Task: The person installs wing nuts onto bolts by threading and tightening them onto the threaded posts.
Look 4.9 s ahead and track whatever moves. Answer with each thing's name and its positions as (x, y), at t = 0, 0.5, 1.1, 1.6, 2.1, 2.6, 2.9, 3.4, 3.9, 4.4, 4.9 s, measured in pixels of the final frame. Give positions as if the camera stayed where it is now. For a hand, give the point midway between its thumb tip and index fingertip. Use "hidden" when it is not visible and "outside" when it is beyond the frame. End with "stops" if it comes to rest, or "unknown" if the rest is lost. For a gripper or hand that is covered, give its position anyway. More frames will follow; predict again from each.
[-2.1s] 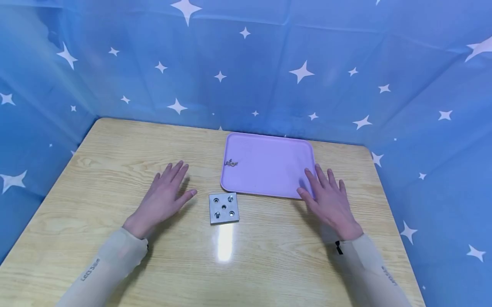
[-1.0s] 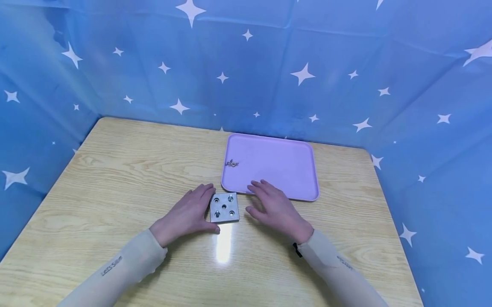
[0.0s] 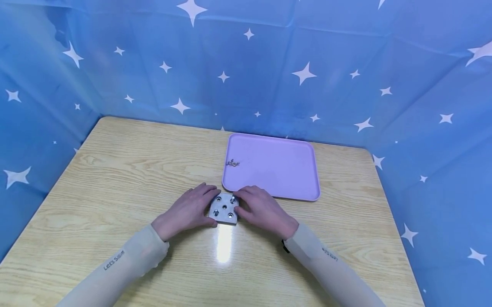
square metal plate with threaded posts: (224, 208) (225, 210) (224, 210) (224, 211) (227, 212) (235, 213) stops
small metal wing nut: (236, 163) (236, 163) (237, 163) (234, 163) (240, 174) (251, 199) (248, 204) stops
left hand: (224, 207) (227, 209) (227, 209) (227, 210) (231, 211) (238, 213) stops
right hand: (240, 201) (244, 185) (240, 164) (239, 166) (247, 175) (255, 198) (252, 206) stops

